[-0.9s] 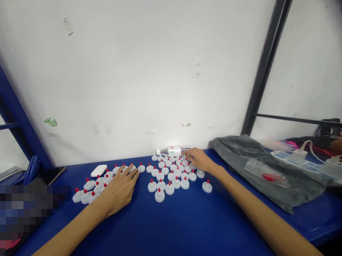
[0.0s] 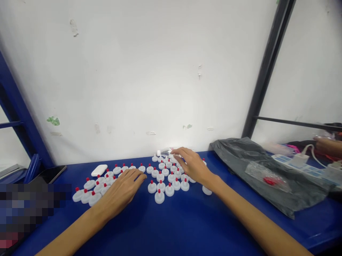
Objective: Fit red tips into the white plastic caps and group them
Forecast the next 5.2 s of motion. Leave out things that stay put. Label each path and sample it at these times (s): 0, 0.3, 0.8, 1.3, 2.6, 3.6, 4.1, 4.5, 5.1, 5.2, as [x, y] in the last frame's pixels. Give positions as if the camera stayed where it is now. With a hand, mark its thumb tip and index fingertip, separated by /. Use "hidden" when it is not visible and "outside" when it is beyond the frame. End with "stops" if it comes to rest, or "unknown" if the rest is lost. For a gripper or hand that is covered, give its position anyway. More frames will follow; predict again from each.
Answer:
white plastic cap: [173, 156] [161, 173] [160, 185] [158, 187] [157, 192] [188, 150] [190, 155] [190, 157] hidden hidden
small red tip: hidden [148, 182] [152, 183] hidden [148, 197] [183, 150] [187, 153] hidden hidden hidden
left hand: [136, 181]/[145, 180] [146, 185]/[151, 179] [147, 191]/[157, 186] [149, 192]/[156, 190] [150, 200]/[154, 181] [128, 174]/[129, 174] [131, 178]/[129, 184] [128, 178]/[128, 179] [127, 182]/[130, 182] [128, 182]/[131, 183]
right hand: [177, 157]/[171, 154] [161, 176]/[154, 170] [156, 187]/[149, 177] [156, 192]/[146, 182] [155, 203]/[153, 185] [186, 151]/[185, 147] [187, 153]/[186, 153] [188, 156]/[185, 155] [187, 156]/[183, 156] [187, 155]/[183, 155]

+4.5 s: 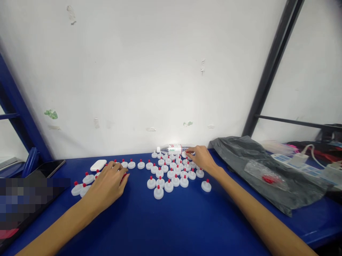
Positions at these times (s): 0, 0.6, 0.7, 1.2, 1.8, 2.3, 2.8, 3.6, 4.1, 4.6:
white plastic cap: hidden hidden hidden hidden hidden hidden [178, 150] [155, 182] [155, 181] [153, 179]
left hand: [127, 174]/[127, 175] [126, 177]/[129, 177] [127, 177]/[131, 178] [130, 177]/[130, 182] [135, 179]/[137, 180] [136, 180]/[139, 181] [140, 180]/[142, 178] [146, 184]/[151, 182] [145, 183]/[149, 182] [144, 181]/[145, 177]
right hand: [188, 153]/[185, 152] [187, 153]/[183, 153] [187, 152]/[182, 152] [186, 149]/[182, 149] [179, 154]/[179, 162] [178, 154]/[177, 160] [177, 153]/[176, 147] [162, 183]/[156, 188] [160, 180]/[153, 176] [155, 186]/[148, 172]

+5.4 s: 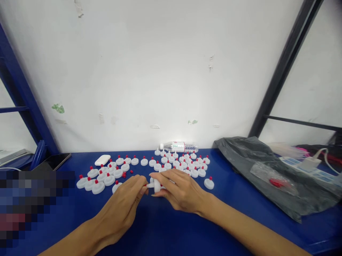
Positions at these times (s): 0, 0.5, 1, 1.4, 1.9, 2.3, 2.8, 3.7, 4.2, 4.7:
white plastic cap: [156, 186] [154, 188] [154, 188] [152, 189] [191, 140] [206, 147] [202, 153] hidden hidden hidden
small red tip: [146, 186] hidden hidden hidden [185, 137] [200, 147] hidden hidden hidden hidden
left hand: [144, 189]/[147, 197] [144, 188]/[147, 199] [146, 187]/[148, 201] [146, 189]/[148, 202] [136, 170]/[138, 167] [129, 173]/[134, 173] [136, 173]/[139, 174] [142, 173]/[143, 174] stops
right hand: [156, 195]/[152, 177] [155, 197]/[151, 179] [157, 192]/[149, 179] [162, 189]/[149, 180] [190, 144]/[189, 136] [201, 146]/[202, 146] [196, 145]/[195, 146] [179, 152]/[174, 152] [177, 154]/[177, 160] [175, 154]/[176, 160]

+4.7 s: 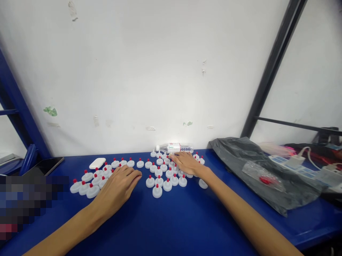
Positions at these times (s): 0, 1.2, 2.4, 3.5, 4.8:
white plastic cap: [172, 156] [154, 164] [151, 173] [149, 187] [145, 183]
small red tip: hidden [138, 171] [143, 174] [141, 189] [138, 183]
left hand: [139, 177]/[141, 178] [139, 175]/[142, 167] [140, 177]/[146, 173] [141, 189]/[139, 207] [138, 182]/[136, 200]
right hand: [171, 156]/[171, 161] [164, 163]/[151, 168] [149, 182]/[145, 162] [150, 196]/[144, 183] [149, 191]/[141, 175]

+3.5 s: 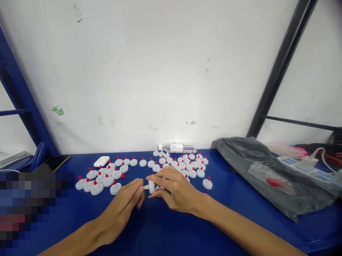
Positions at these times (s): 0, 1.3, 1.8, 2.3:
left hand: [144, 187]/[141, 206] [141, 181]/[138, 199] [142, 183]/[139, 195] [145, 189]/[144, 206]
right hand: [152, 195]/[146, 182] [151, 190]/[143, 174] [149, 192]/[149, 178] [158, 192]/[144, 184]

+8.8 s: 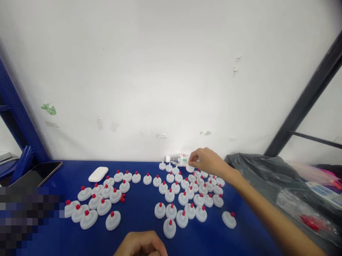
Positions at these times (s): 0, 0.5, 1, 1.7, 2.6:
white plastic cap: [190, 168] [185, 172] stops
white plastic cap: [176, 171] [176, 171] [177, 171] [169, 179] [151, 212]
small red tip: hidden hidden hidden [142, 198] [141, 212]
right hand: [191, 163]/[190, 164] [184, 165]/[185, 165] [177, 168]/[175, 169] [166, 181]/[166, 180] [148, 212]/[147, 218]

